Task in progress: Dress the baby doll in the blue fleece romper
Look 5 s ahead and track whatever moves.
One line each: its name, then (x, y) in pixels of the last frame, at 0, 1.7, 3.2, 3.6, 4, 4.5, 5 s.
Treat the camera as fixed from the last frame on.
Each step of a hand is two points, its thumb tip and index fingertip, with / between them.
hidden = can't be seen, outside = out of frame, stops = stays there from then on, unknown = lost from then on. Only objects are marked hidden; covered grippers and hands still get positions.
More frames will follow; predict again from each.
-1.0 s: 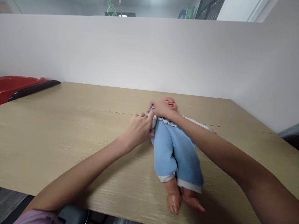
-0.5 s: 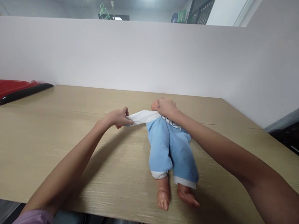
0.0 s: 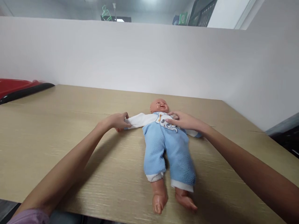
left hand: (129, 127)/(128, 121) (184, 120)/(181, 120) (172, 116)/(172, 117) (167, 114)/(168, 114) (163, 114)/(166, 112) (152, 122)/(151, 120) (147, 122)/(143, 126)
right hand: (165, 121)/(166, 117) (189, 126)/(188, 129) unknown

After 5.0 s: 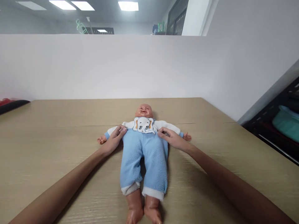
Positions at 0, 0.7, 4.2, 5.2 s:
baby doll in white clothes: (144, 143) (144, 143) (131, 136) (134, 137)
blue fleece romper: (144, 151) (144, 151) (127, 148) (131, 149)
left hand: (127, 129)/(125, 133) (124, 130)/(123, 129) (132, 112)/(136, 111) (133, 115)/(136, 115)
right hand: (157, 133)/(159, 136) (168, 133)/(167, 124) (141, 116)/(141, 114) (138, 123)/(135, 117)

